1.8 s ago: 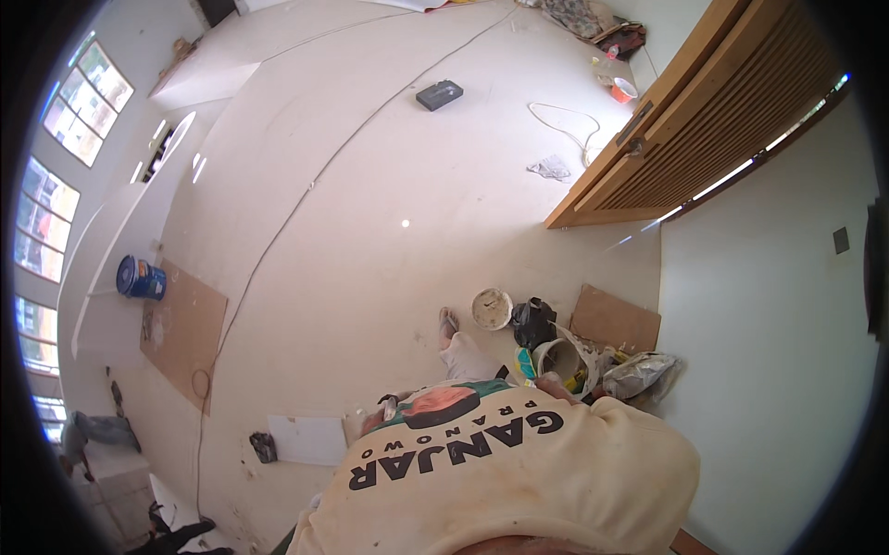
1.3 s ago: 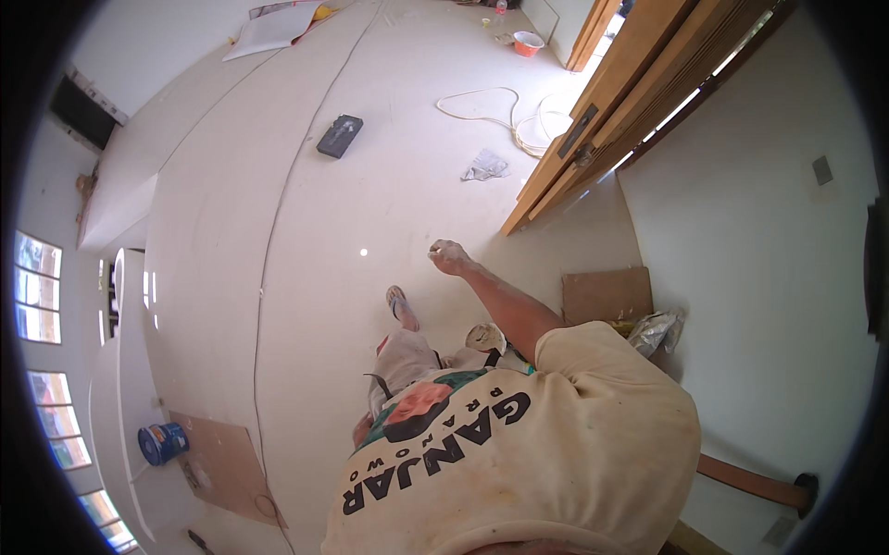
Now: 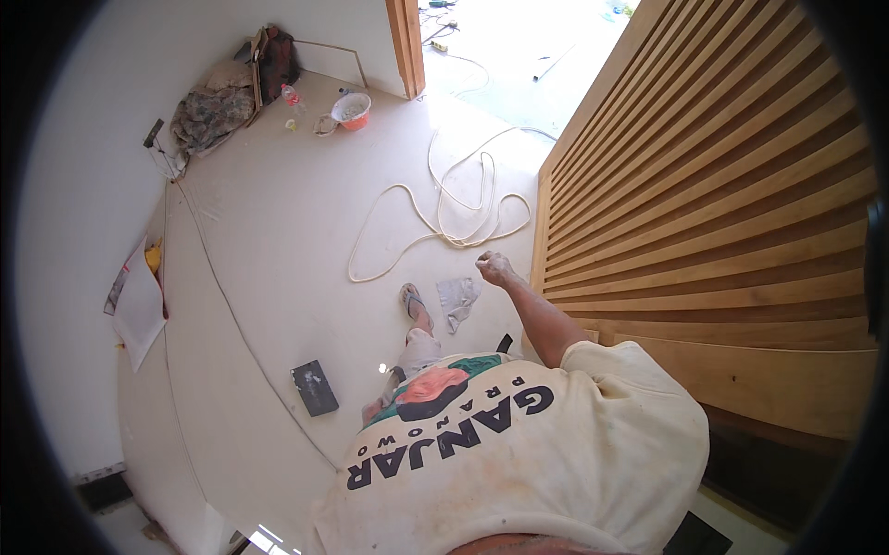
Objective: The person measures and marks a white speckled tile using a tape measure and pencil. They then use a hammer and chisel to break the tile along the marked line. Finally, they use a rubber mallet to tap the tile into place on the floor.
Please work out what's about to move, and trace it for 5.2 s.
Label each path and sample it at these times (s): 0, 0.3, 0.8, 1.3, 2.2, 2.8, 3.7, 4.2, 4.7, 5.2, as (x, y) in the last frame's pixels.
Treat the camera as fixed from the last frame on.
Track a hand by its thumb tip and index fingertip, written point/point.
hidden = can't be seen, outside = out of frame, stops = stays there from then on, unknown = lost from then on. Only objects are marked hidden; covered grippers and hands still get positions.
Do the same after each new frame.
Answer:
dirty retractable tape measure: hidden hidden hidden (456, 24) (456, 24) (456, 24) (451, 32) (470, 20) (495, 7) (513, 20)
black pencil: (543, 57) (543, 57) (543, 57) (543, 57) (543, 57) (543, 57) (553, 67) (544, 29) (541, 9) (493, 13)
left hand: (385, 399)/(384, 402) (339, 309)/(340, 316) (405, 189)/(403, 197) (430, 105)/(426, 111) (454, 39)/(451, 48) (474, 8)/(465, 16) (451, 36)/(446, 32) (475, 20)/(464, 24) (486, 6)/(490, 10) (500, 20)/(503, 23)
right hand: (478, 264)/(481, 260) (512, 259)/(513, 267) (499, 218)/(498, 226) (499, 91)/(501, 95) (538, 77)/(540, 80) (547, 30)/(547, 34) (551, 79)/(554, 84) (547, 44)/(548, 46) (543, 14)/(544, 16) (499, 13)/(502, 15)

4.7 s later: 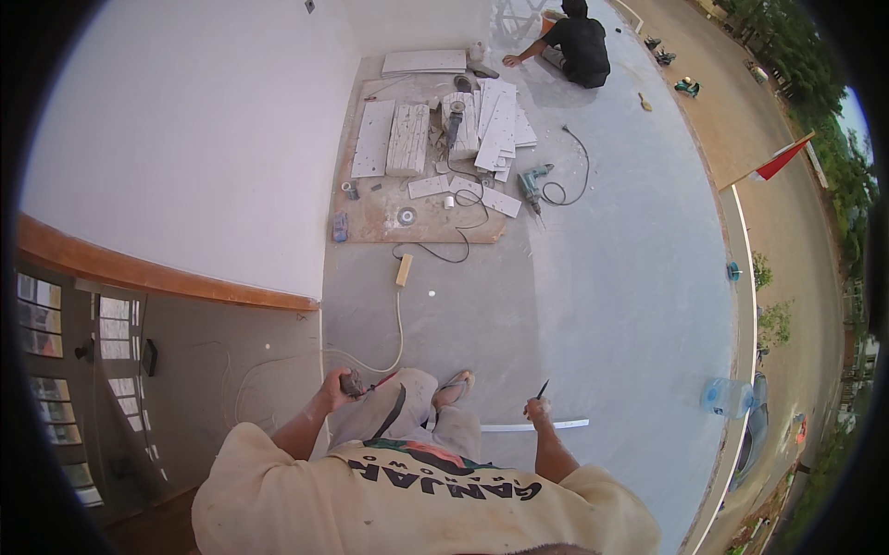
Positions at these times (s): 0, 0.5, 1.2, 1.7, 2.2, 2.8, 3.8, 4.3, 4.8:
dirty retractable tape measure: (353, 384) (309, 437) (224, 437) hidden hidden hidden hidden hidden hidden
black pencil: (542, 391) (407, 356) (234, 350) (171, 329) (166, 337) (138, 358) (136, 456) (141, 489) (160, 531)
left hand: (348, 368)/(358, 373) (301, 418)/(310, 420) (220, 428)/(227, 429) (243, 455)/(257, 462) (201, 435)/(211, 442) (174, 438)/(183, 442) (164, 491)/(170, 492) (169, 507)/(175, 507) (186, 531)/(191, 531)
right hand: (530, 401)/(527, 405) (412, 366)/(414, 372) (247, 352)/(251, 356) (182, 328)/(186, 330) (174, 335)/(178, 332) (144, 356)/(146, 351) (132, 454)/(133, 448) (143, 482)/(143, 478) (163, 524)/(163, 521)

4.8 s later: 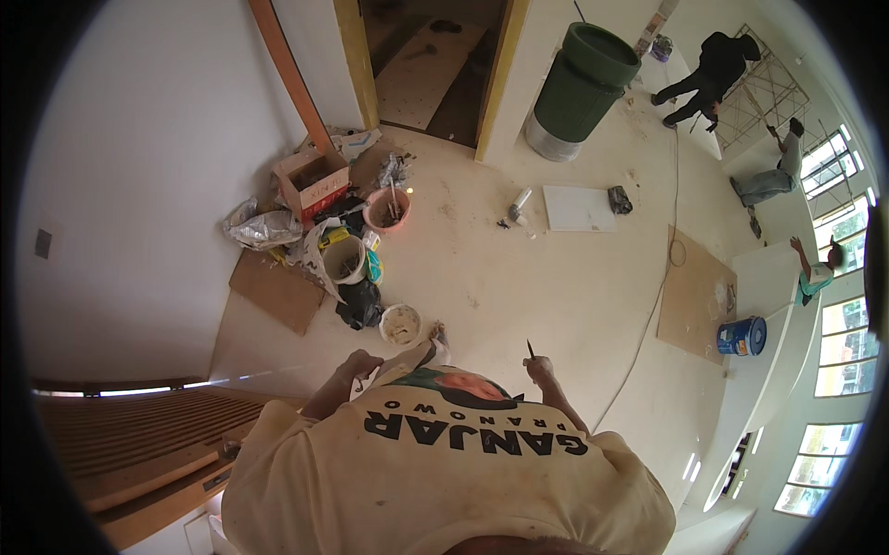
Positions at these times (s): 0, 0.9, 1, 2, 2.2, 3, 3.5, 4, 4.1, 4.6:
dirty retractable tape measure: hidden hidden hidden (419, 71) (420, 67) (415, 31) (432, 11) outside outside outside
black pencil: (531, 351) (510, 148) (508, 142) (449, 59) (446, 48) (459, 34) (441, 7) outside outside outside
left hand: (383, 368)/(371, 368) (427, 187)/(422, 199) (427, 180)/(423, 192) (424, 68)/(425, 73) (422, 61)/(424, 66) (419, 25)/(421, 30) (435, 6)/(436, 11) outside outside outside
right hand: (526, 360)/(528, 364) (508, 155)/(514, 162) (506, 146)/(511, 154) (446, 59)/(451, 68) (442, 48)/(447, 56) (455, 36)/(458, 41) (439, 7)/(441, 13) outside/(428, 0) outside outside

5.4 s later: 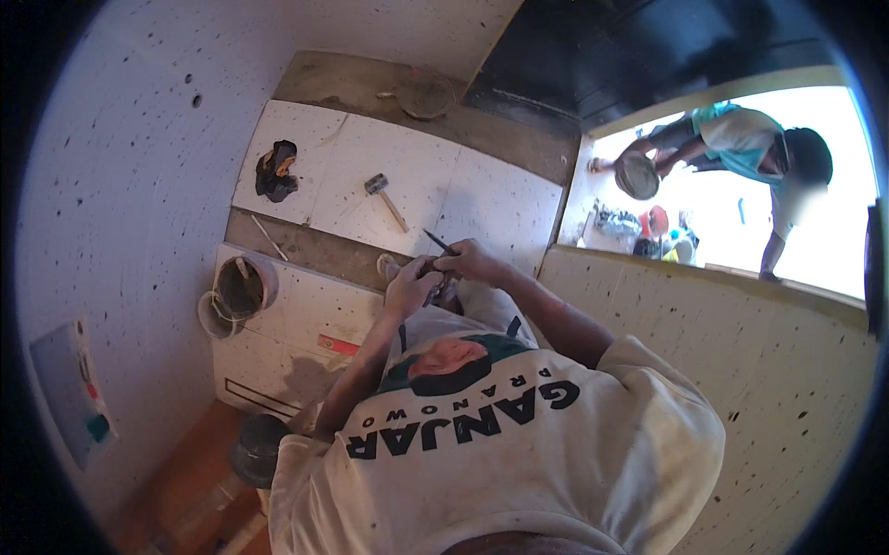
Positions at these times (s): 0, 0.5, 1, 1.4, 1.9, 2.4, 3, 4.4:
dirty retractable tape measure: (439, 289) (417, 267) (464, 215) (482, 218) (500, 261) (573, 320) (620, 337) (610, 316)
black pencil: (440, 243) (471, 213) (465, 196) (483, 196) (485, 220) (475, 214) (476, 233) hidden
left hand: (436, 276)/(440, 267) (425, 258)/(422, 260) (467, 199)/(475, 204) (487, 203)/(493, 202) (493, 211)/(497, 209) (479, 200)/(481, 202) (483, 218)/(486, 222) (546, 269)/(547, 266)
right hand: (438, 264)/(443, 271) (469, 226)/(465, 236) (476, 210)/(476, 205) (479, 217)/(487, 214) (496, 256)/(500, 249) (568, 312)/(572, 316) (614, 333)/(622, 339) (605, 315)/(613, 316)

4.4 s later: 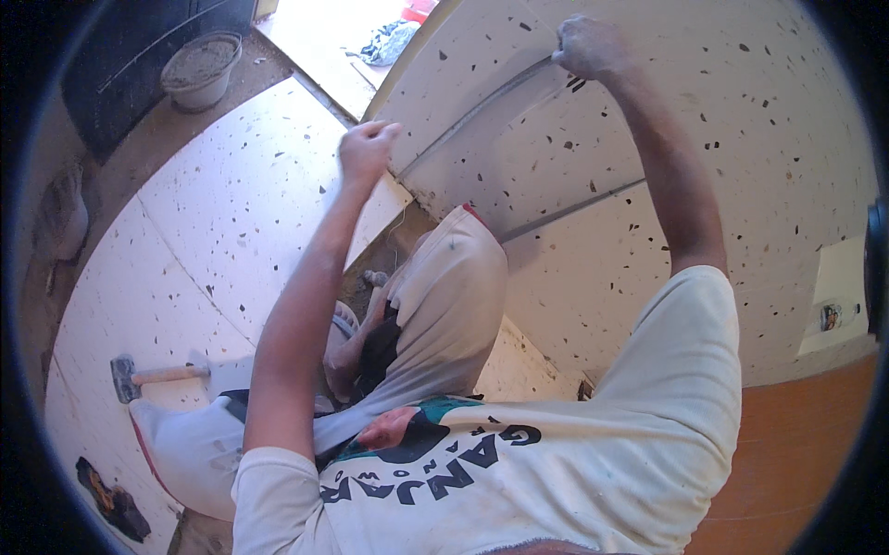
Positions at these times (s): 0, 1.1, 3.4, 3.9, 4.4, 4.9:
dirty retractable tape measure: (571, 49) (666, 20) hidden outside (171, 182) (111, 231)
black pencil: hidden (502, 63) (317, 118) (253, 160) (186, 219) (93, 207)
left hand: (395, 126)/(389, 126) (510, 86)/(507, 80) (343, 131)/(339, 125) (220, 144)/(222, 151) (120, 189)/(146, 173) (70, 219)/(92, 206)
right hand: (566, 52)/(572, 46) (671, 29)/(671, 25) unknown

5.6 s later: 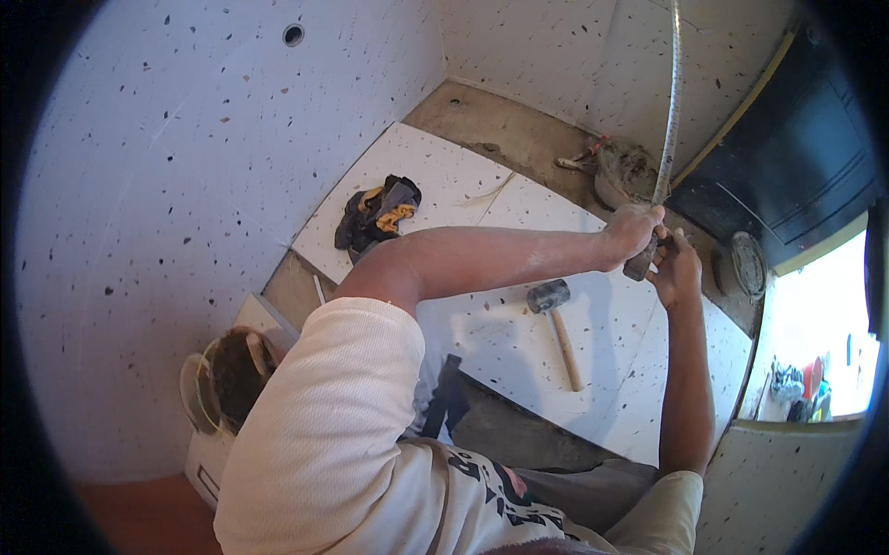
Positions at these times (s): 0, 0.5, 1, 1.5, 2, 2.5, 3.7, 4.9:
dirty retractable tape measure: (640, 255) (560, 283) (422, 253) (249, 112) outside outside hidden hidden
black pencil: (665, 241) (687, 197) (595, 125) (495, 186) (503, 235) (498, 247) stops
left hand: (659, 208)/(660, 240) (598, 237)/(590, 266) (452, 230)/(444, 250) (259, 120)/(263, 115) outside outside outside outside
right hand: (678, 229)/(663, 233) (682, 168)/(670, 177) (558, 118)/(560, 132) (473, 191)/(476, 204) (492, 241)/(499, 245) (496, 249)/(502, 253) stops

